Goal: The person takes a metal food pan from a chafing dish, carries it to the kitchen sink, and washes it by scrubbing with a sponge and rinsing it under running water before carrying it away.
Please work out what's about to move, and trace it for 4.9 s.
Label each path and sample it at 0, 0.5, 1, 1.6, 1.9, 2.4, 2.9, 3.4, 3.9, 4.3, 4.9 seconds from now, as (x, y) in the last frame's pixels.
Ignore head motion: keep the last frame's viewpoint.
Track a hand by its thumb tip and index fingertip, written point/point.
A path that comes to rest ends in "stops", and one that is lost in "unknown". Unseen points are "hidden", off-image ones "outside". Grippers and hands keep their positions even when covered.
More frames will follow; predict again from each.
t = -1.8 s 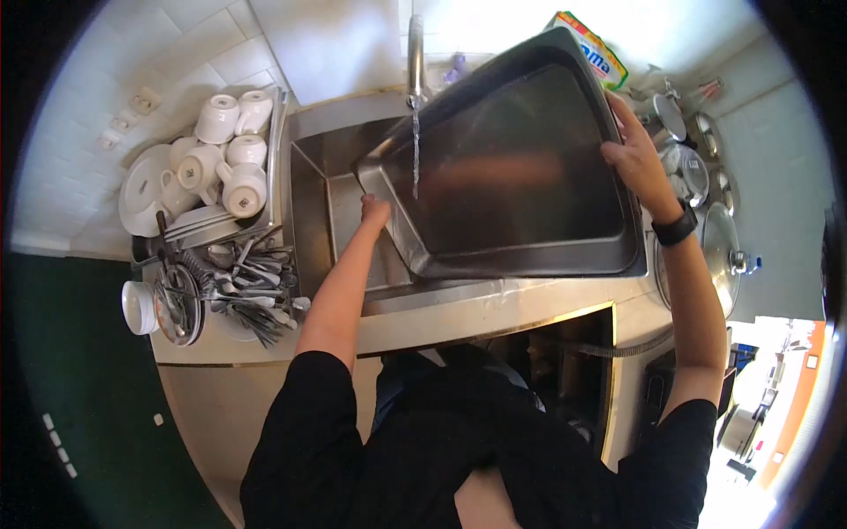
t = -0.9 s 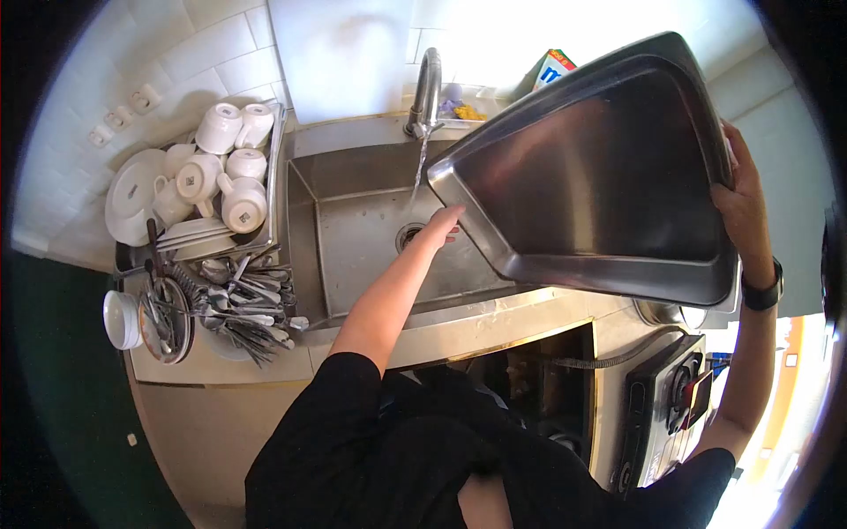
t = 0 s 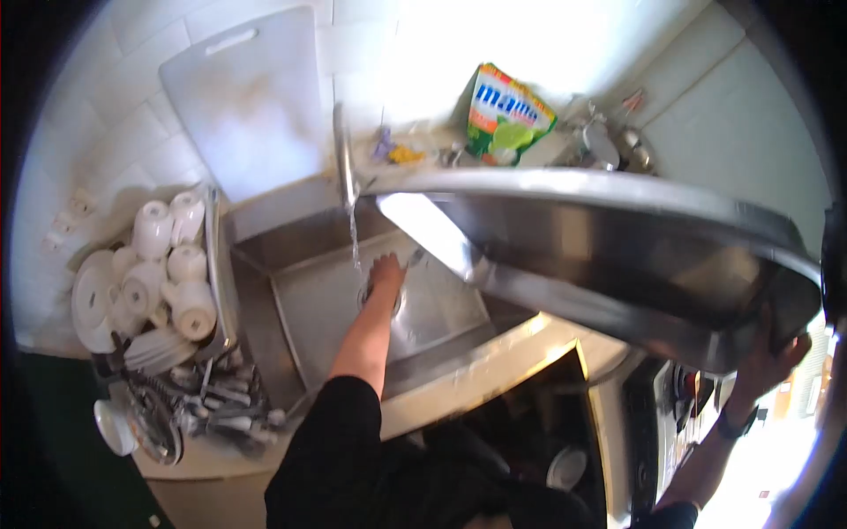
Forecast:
large rectangular metal food pan: (602, 258) (615, 262) (589, 272) (577, 271) (588, 275) (605, 332) (629, 374) (644, 358) (590, 364) (577, 385) (548, 382)
small metal utensil: (410, 262) (376, 260) (356, 281) (182, 393) (180, 390) hidden hidden hidden hidden hidden hidden
left hand: (402, 268)/(393, 259) (379, 261)/(378, 256) (361, 291)/(364, 283) (148, 384)/(136, 382) (163, 384)/(133, 380) (284, 263)/(293, 232) (361, 201)/(382, 180) (323, 325)/(350, 348) (251, 412)/(245, 376) (259, 476)/(242, 417) (284, 479)/(266, 404)
right hand: (773, 309)/(797, 323) (772, 300)/(794, 311) (754, 298)/(771, 292) (743, 288)/(758, 279) (754, 308)/(768, 300) (750, 345)/(751, 331) (774, 358)/(766, 315) (767, 377)/(766, 355) (707, 332)/(708, 336) (673, 357)/(673, 323) (629, 363)/(630, 335)

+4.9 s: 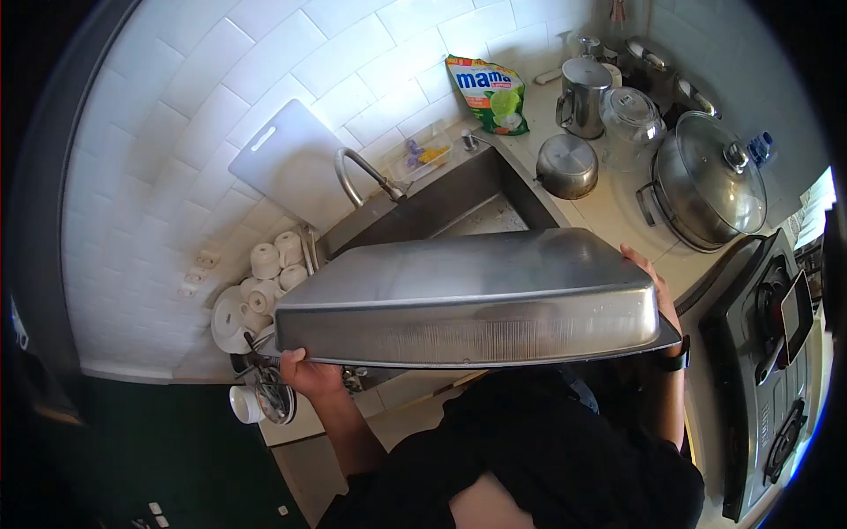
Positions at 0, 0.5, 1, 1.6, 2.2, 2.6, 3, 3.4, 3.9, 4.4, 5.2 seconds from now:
large rectangular metal food pan: (474, 298) (450, 299) (429, 289) (365, 310) (353, 309) (346, 310) (342, 317) (341, 319) (332, 313) (336, 310) (328, 323)
left hand: (297, 356)/(293, 315) (240, 384)/(248, 339) (215, 403)/(235, 357) (214, 445)/(232, 380) (225, 419)/(236, 367) (226, 397)/(239, 351) (227, 387)/(240, 344) (227, 382)/(239, 342) (220, 387)/(232, 347) (224, 389)/(234, 351) (210, 413)/(219, 373)
right hand: (629, 285)/(625, 251) (637, 254)/(628, 245) (573, 231)/(562, 216) (519, 225)/(503, 224) (398, 183)/(399, 187) (367, 212)/(366, 218) (351, 239)/(346, 251) (372, 223)/(372, 226) (369, 221)/(367, 226) (371, 228)/(366, 235) (456, 240)/(462, 249)

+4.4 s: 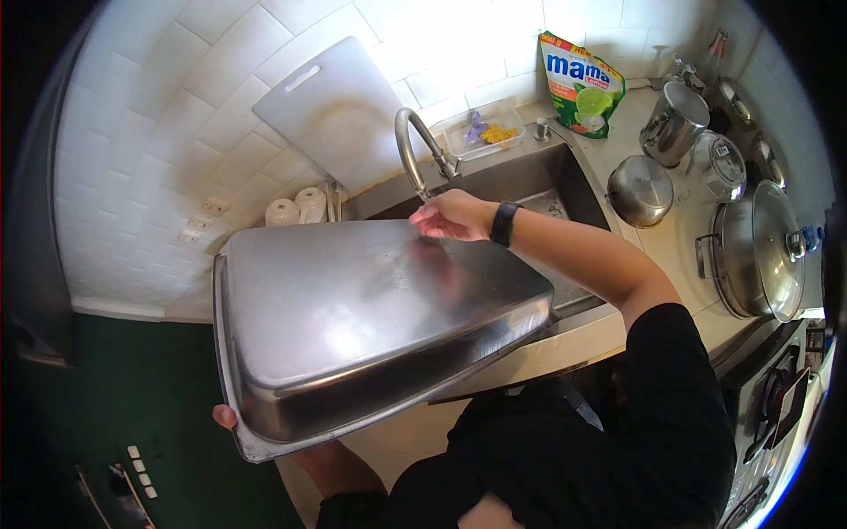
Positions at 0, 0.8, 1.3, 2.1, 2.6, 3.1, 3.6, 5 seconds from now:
large rectangular metal food pan: (377, 324) (365, 336) (357, 327) (321, 344) (314, 374) (329, 424) (366, 432) (239, 513)
left hand: (230, 410)/(244, 366) (218, 451)/(229, 409) (125, 417)/(162, 344) (142, 458)/(155, 401) (159, 487)/(174, 471) (190, 522)/(196, 515) outside outside
right hand: (424, 214)/(417, 222) (515, 245)/(515, 253) (525, 260)/(522, 286) (556, 223)/(551, 265) (565, 229)/(557, 260) (578, 224)/(566, 243) (603, 233)/(584, 239) (223, 451)/(224, 435)

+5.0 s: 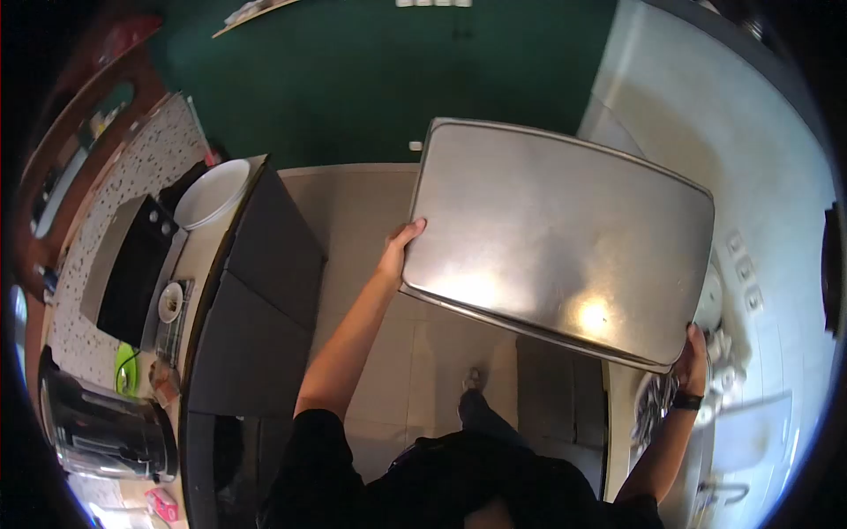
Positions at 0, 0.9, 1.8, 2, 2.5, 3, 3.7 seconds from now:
large rectangular metal food pan: (559, 238) (418, 83) (308, 74) (281, 90) (217, 105) (170, 145) (110, 223)
left hand: (422, 221)/(431, 226) (338, 188)/(338, 203) (293, 84)/(295, 88) (273, 93)/(274, 96) (213, 117)/(215, 118) (169, 149)/(169, 153) (111, 228)/(112, 232)
right hand: (693, 330)/(684, 315) (449, 85)/(451, 70) (359, 78)/(359, 73) (312, 67)/(309, 80) (235, 78)/(230, 89) (174, 129)/(174, 136) (109, 208)/(112, 215)

